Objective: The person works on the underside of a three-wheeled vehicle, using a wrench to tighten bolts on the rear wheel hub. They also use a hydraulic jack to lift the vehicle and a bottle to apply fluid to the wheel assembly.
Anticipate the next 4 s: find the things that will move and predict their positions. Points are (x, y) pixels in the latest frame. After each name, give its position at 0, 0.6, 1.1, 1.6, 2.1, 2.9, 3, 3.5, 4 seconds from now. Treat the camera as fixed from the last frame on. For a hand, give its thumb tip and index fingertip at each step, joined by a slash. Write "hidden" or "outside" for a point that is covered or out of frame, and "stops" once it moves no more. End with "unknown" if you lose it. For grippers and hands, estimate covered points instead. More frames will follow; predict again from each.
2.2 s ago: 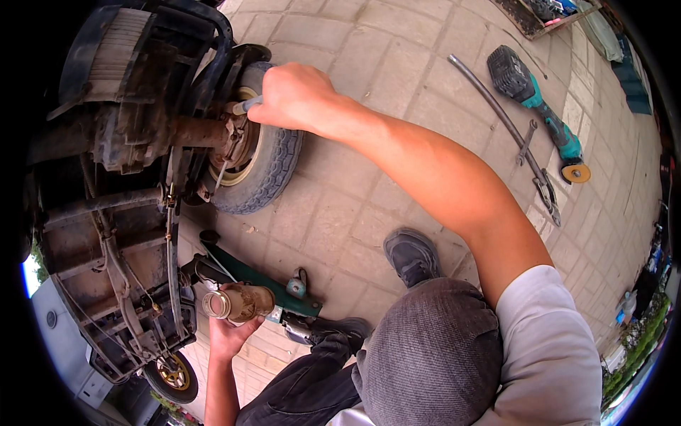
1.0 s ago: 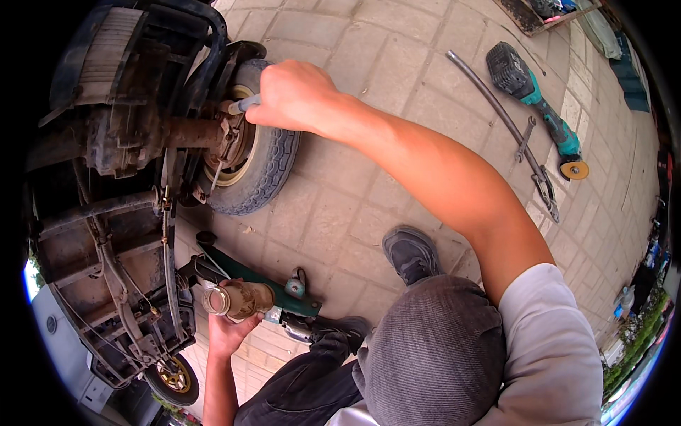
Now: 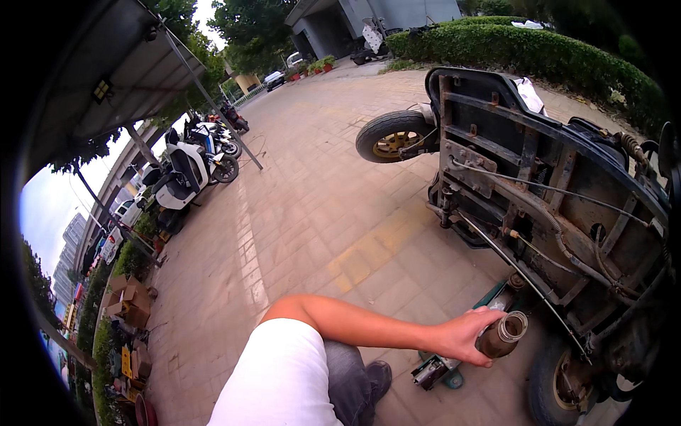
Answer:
dirty open plastic bottle: (501, 334) (507, 313) (519, 341) (506, 333) (465, 328) (472, 332) (470, 333) (467, 331) (461, 330)
left hand: (484, 364)/(507, 323) (483, 342)/(508, 297) (490, 366)/(520, 329) (475, 359)/(508, 317) (445, 358)/(469, 309) (448, 362)/(479, 323) (447, 363)/(477, 324) (443, 362)/(472, 321) (440, 358)/(467, 307)

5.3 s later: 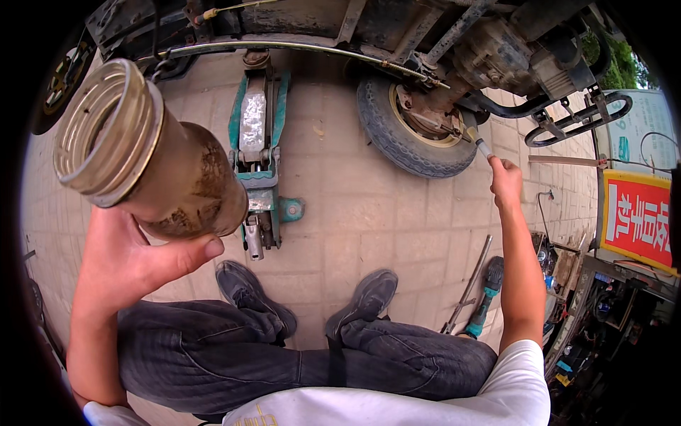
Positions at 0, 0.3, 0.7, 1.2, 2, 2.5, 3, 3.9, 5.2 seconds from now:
dirty open plastic bottle: (158, 162) (154, 165) (155, 169) (127, 120) (135, 225) (145, 228) stops
metal brake pedal lever: (112, 81) (112, 81) (112, 81) (112, 81) (112, 81) (111, 91) (121, 90) (129, 85) (121, 99)
left hand: (216, 253)/(177, 136) (220, 255)/(183, 146) (223, 252)/(186, 141) (155, 169)/(140, 99) (143, 226)/(130, 239) (102, 95)/(109, 101) (121, 87)/(125, 92) (125, 83)/(136, 87) (117, 92)/(119, 102)

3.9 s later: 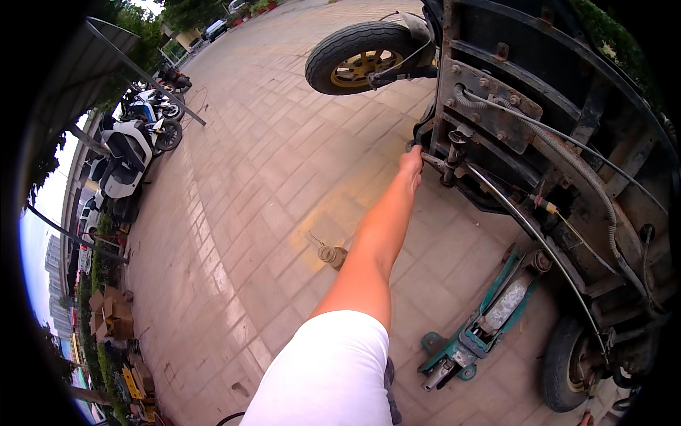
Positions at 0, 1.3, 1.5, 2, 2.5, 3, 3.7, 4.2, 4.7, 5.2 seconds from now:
metal brake pedal lever: (432, 161) (403, 158) (408, 157) (405, 161) (415, 159) (404, 151) (409, 148) (412, 147) (410, 147) (402, 148)
left hand: (419, 144)/(423, 156) (403, 141)/(402, 153) (406, 142)/(405, 156) (401, 144)/(400, 157) (418, 142)/(420, 153) (403, 141)/(403, 150) (411, 139)/(408, 147) (414, 139)/(413, 148) (409, 139)/(409, 147) (400, 141)/(402, 149)

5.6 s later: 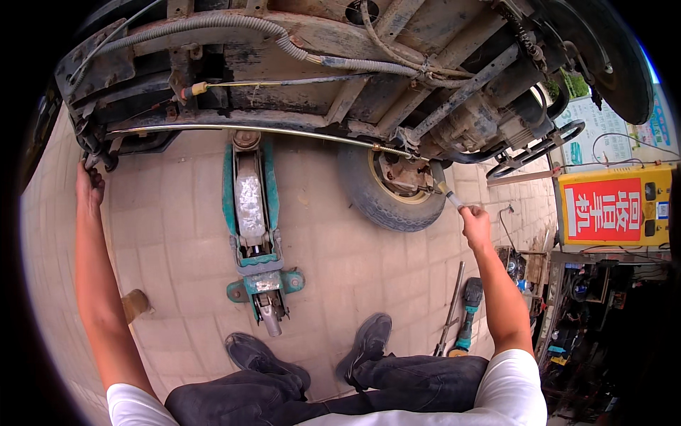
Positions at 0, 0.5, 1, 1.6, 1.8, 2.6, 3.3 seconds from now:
metal brake pedal lever: (90, 162) (99, 160) (92, 163) (96, 160) (94, 165) (103, 155) (111, 152)
left hand: (85, 156)/(89, 164) (91, 149)/(95, 158) (83, 155)/(88, 164) (89, 149)/(93, 158) (85, 155)/(90, 162) (91, 151)/(99, 160) (95, 150)/(102, 160)
right hand: (462, 207)/(467, 218) (459, 208)/(462, 218) (453, 207)/(458, 216) (455, 207)/(459, 217) (456, 207)/(459, 215) (461, 204)/(466, 214) (460, 201)/(467, 201)

